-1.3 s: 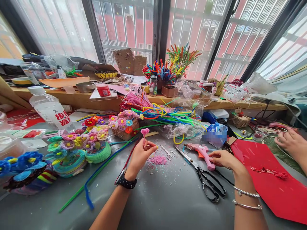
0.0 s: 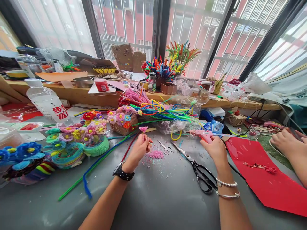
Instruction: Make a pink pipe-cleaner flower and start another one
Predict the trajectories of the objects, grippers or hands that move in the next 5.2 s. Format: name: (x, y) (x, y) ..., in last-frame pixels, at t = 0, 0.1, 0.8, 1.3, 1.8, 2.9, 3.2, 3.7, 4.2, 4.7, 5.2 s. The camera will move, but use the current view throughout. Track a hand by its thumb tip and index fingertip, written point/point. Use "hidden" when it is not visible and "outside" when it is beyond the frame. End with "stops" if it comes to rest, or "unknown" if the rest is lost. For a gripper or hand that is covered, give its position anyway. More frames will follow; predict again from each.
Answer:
pink pipe-cleaner flower: (143, 130) (144, 129) (155, 133) (159, 135) stops
pink hot glue gun: (205, 135) (202, 133) (187, 131) stops
left hand: (151, 138)/(147, 140) (151, 138)/(148, 139) (155, 137)/(156, 142) (159, 140)/(159, 142) stops
right hand: (201, 141)/(208, 139) (199, 138)/(205, 137) (184, 136)/(189, 139) (185, 135)/(189, 136) (185, 136)/(189, 132) (185, 135)/(188, 135) stops

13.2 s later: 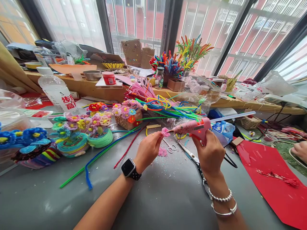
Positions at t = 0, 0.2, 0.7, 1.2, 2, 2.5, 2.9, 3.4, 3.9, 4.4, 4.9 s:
pink pipe-cleaner flower: (166, 132) (165, 132) (165, 132) (166, 132) (165, 132) (141, 123) (140, 124) (143, 124) (144, 126) (159, 131) (162, 132)
pink hot glue gun: (197, 128) (197, 128) (196, 128) (196, 128) (197, 129) (198, 129) (194, 129) (196, 131) (201, 143) (208, 152) (208, 152)
tiny yellow pipe-cleaner piece: hidden hidden hidden hidden hidden hidden hidden hidden (149, 138) (160, 147) (161, 145)
left hand: (162, 138)/(163, 139) (162, 138)/(163, 139) (162, 137)/(163, 138) (162, 137)/(164, 138) (162, 137)/(163, 137) (143, 124)/(148, 127) (143, 124)/(147, 127) (144, 127)/(147, 129) (145, 129)/(146, 130) (160, 134)/(161, 136) (163, 135)/(162, 141)
right hand: (192, 135)/(202, 131) (192, 135)/(201, 130) (192, 135)/(201, 130) (193, 135)/(201, 130) (195, 134)/(203, 130) (200, 133)/(197, 135) (199, 142)/(195, 132) (200, 142)/(199, 132) (202, 144)/(201, 151) (170, 142)/(169, 143) (163, 147)/(164, 148)

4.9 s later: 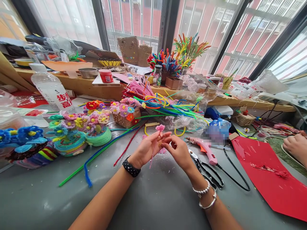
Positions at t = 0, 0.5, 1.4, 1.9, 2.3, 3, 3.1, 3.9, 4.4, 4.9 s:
pink pipe-cleaner flower: (160, 129) (157, 130) (158, 130) (168, 135) (169, 136) stops
tiny yellow pipe-cleaner piece: (160, 142) (165, 139) (167, 139) (174, 133) (171, 136) stops
left hand: (161, 133)/(161, 138) (166, 135)/(163, 138) (168, 137)/(167, 139) (167, 139)/(168, 145) (168, 141)/(169, 148) stops
right hand: (162, 143)/(163, 145) (167, 139)/(168, 142) (170, 138)/(169, 140) (178, 135)/(176, 135) (174, 136)/(173, 135) (172, 137)/(171, 136) stops

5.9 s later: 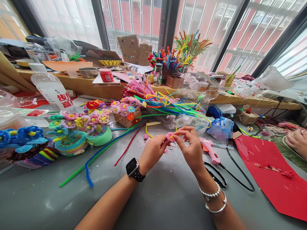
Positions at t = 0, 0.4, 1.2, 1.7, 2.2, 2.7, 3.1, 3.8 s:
pink pipe-cleaner flower: (171, 137) (171, 137) (170, 136) (157, 127) (161, 125) (149, 120) (155, 122) (161, 121)
tiny yellow pipe-cleaner piece: (171, 137) (171, 137) (170, 137) hidden hidden hidden hidden (161, 119)
small silver scissors: (171, 146) (171, 146) (171, 146) (171, 146) (171, 146) (171, 146) (171, 146) (174, 133)
left hand: (170, 140)/(169, 147) (170, 141)/(169, 147) (171, 140)/(172, 141) (163, 131)/(166, 131) (164, 133)/(164, 133) (154, 126)/(155, 127) (159, 128)/(158, 128) (165, 133)/(163, 124)
right hand: (174, 136)/(174, 135) (173, 137)/(173, 137) (180, 133)/(179, 128) (160, 147)/(162, 151) (162, 147)/(163, 150) (174, 142)/(175, 145) (178, 152)/(177, 154) (169, 139)/(172, 144)

